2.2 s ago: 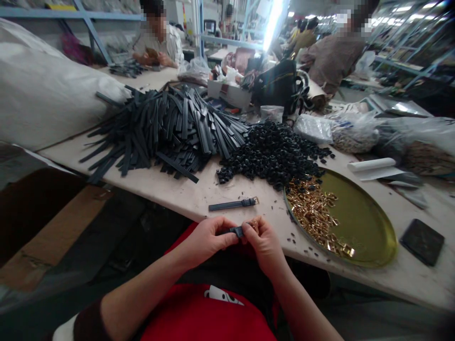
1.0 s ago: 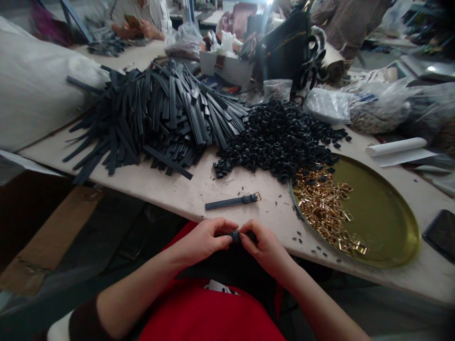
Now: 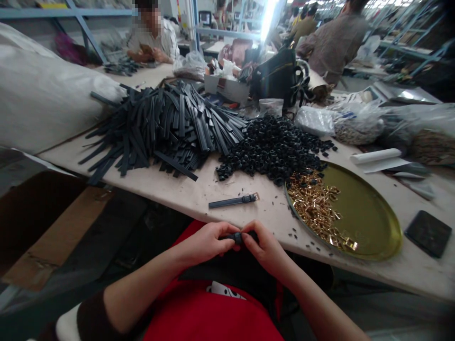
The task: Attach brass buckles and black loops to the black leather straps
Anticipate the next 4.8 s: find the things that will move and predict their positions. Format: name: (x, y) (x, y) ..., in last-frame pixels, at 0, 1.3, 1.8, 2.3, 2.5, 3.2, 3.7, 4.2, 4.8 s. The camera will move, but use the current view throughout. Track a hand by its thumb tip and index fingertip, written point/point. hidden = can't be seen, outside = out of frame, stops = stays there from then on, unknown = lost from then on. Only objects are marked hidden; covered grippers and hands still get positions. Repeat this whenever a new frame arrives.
black leather strap with buckle: (235, 238) (223, 194) stops
black leather strap: (176, 166) (187, 170) (233, 245) (228, 234) (222, 222) (217, 222) (229, 198) (234, 217) (243, 202)
small black loop: hidden hidden hidden (257, 175) (258, 175) (248, 181) (238, 195) (240, 215) hidden
left hand: (238, 244)/(245, 237) (188, 178)/(197, 173) (233, 215)/(234, 212) (230, 199)/(228, 200) (225, 193)/(225, 195) (230, 201)/(233, 196) (232, 202)/(234, 209) (238, 218)/(235, 229) (245, 206)/(245, 203)
right hand: (245, 235)/(243, 236) (241, 190)/(237, 186) (238, 216)/(237, 220) (259, 178)/(255, 174) (258, 178)/(256, 179) (252, 183)/(247, 182) (241, 198)/(242, 196) (245, 214)/(241, 210) (262, 203)/(264, 191)

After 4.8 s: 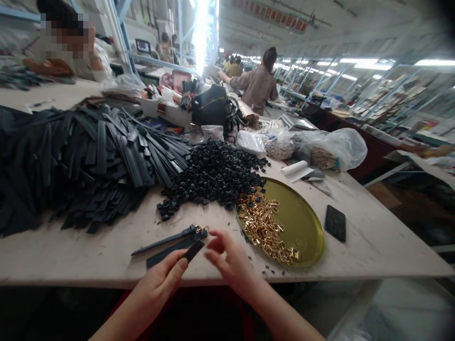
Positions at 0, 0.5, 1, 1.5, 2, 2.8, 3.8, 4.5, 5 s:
black leather strap: (189, 254) (194, 253) (178, 270) (177, 293) (185, 293) (191, 280) (193, 298) (193, 298) (188, 244)
brass buckle: hidden (243, 213) (194, 277) (191, 303) (198, 279) (187, 293) (185, 311) (183, 301) (200, 232)
left hand: (188, 263)/(192, 252) (194, 257)/(196, 268) (191, 274)/(191, 279) (187, 303)/(187, 301) (178, 303)/(184, 312) (187, 292)/(184, 302) (190, 311)/(185, 324) (192, 308)/(178, 325) (186, 249)/(188, 256)
right hand: (211, 248)/(212, 231) (248, 213)/(248, 215) (191, 291)/(194, 286) (187, 323)/(188, 291) (199, 283)/(202, 268) (195, 276)/(194, 286) (190, 301)/(197, 303) (187, 304)/(193, 305) (208, 206)/(203, 204)

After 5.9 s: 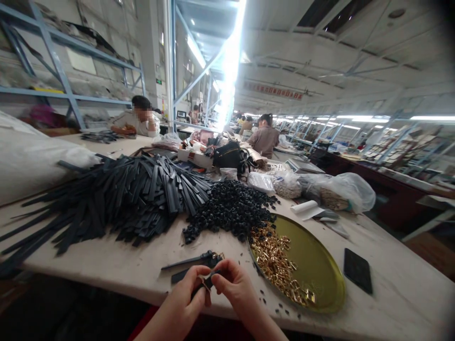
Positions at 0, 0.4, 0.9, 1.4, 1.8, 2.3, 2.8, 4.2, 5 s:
black leather strap: (203, 284) (208, 298) (206, 280) (215, 273) (204, 278) (207, 294) (198, 259) (197, 246) (197, 246)
black leather strap: hidden hidden hidden hidden hidden hidden hidden (163, 230) (178, 302)
black leather strap with buckle: (182, 276) (182, 276) (182, 276) (182, 276) (182, 276) (182, 276) hidden (195, 293) (198, 283)
brass buckle: (206, 282) (213, 279) (221, 276) (220, 281) (220, 285) hidden hidden hidden hidden
small black loop: (213, 275) (208, 295) (209, 286) hidden hidden hidden hidden hidden hidden
left hand: (208, 284)/(213, 278) (209, 289)/(205, 285) (211, 286)/(212, 289) (212, 290)/(214, 288) (207, 291)/(213, 289) (211, 306)/(214, 313) (201, 267)/(201, 267) (167, 225)/(164, 224) (159, 316)/(164, 303)
right hand: (211, 277)/(213, 275) (213, 289)/(207, 290) (211, 276)/(217, 277) (209, 289)/(209, 287) (210, 283)/(209, 289) (217, 294)/(213, 298) (208, 255)/(206, 258) (204, 267)/(205, 252) (203, 263)/(209, 270)

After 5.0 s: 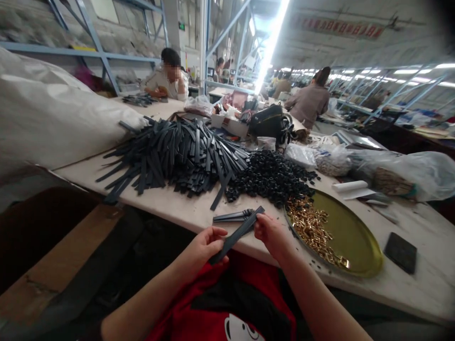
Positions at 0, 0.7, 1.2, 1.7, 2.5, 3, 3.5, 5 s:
black leather strap: (237, 236) (228, 224) (226, 217) (243, 214) (234, 193) (232, 220) (238, 224) (268, 201)
small black loop: hidden hidden (251, 195) (262, 199) (267, 214) (262, 208) (262, 216) hidden
left hand: (226, 241)/(226, 234) (241, 208)/(240, 211) (238, 202)/(240, 201) (245, 199)/(246, 191) (251, 195)/(247, 197) (245, 209)/(244, 208) (256, 220)/(258, 216) (274, 205)/(271, 211)
right hand: (256, 213)/(259, 219) (260, 194)/(258, 196) (259, 197)/(254, 194) (264, 198)/(262, 196) (266, 212)/(267, 210) (263, 207)/(263, 205) (266, 217)/(263, 214) (285, 208)/(281, 212)

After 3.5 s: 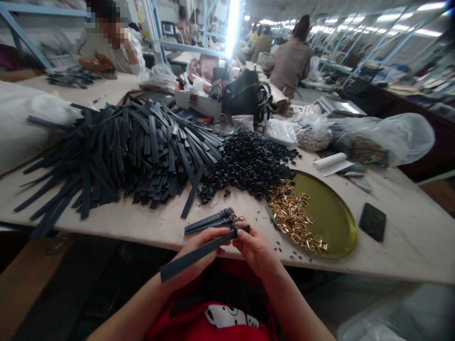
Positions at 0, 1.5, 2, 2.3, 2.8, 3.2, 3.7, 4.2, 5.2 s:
black leather strap: (205, 251) (240, 210) (224, 229) (225, 230) (227, 231) (230, 233) (231, 236) (229, 242) (216, 212)
brass buckle: hidden (255, 221) (236, 235) (235, 239) (231, 228) (230, 229) (228, 244) (225, 248) (228, 207)
left hand: (224, 245)/(229, 234) (248, 217)/(245, 221) (230, 235)/(233, 237) (227, 238)/(230, 238) (226, 235)/(229, 243) (229, 238)/(228, 245) (230, 248)/(228, 254) (228, 251)/(225, 259) (217, 212)/(217, 218)
right hand: (238, 233)/(236, 225) (259, 220)/(256, 224) (232, 243)/(233, 232) (231, 249)/(229, 231) (232, 230)/(231, 226) (233, 232)/(233, 232) (236, 235)/(234, 241) (234, 242)/(233, 244) (231, 192)/(232, 193)

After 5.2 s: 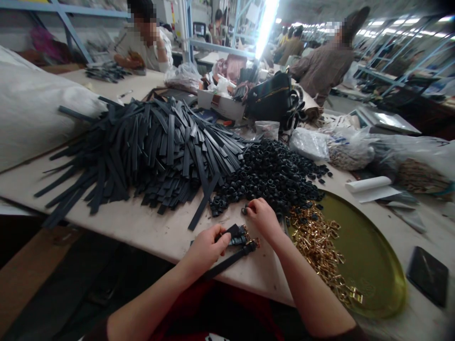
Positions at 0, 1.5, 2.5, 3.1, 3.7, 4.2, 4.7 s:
black leather strap: (229, 233) (235, 266) (239, 288) (236, 298) (238, 296) (243, 307) (241, 258)
brass buckle: (244, 230) hidden hidden (259, 290) (255, 292) (263, 307) hidden
small black loop: (245, 210) (239, 267) (245, 289) (249, 290) hidden hidden hidden
left hand: (230, 234)/(229, 239) (229, 270)/(232, 260) (242, 285)/(234, 281) (236, 314)/(240, 295) (239, 308)/(243, 286) (247, 313)/(240, 333) (246, 277)/(242, 264)
right hand: (247, 209)/(248, 210) (250, 260)/(237, 260) (248, 291)/(239, 281) (244, 295)/(249, 285) (243, 296)/(241, 296) (249, 301)/(234, 285) (250, 259)/(245, 243)

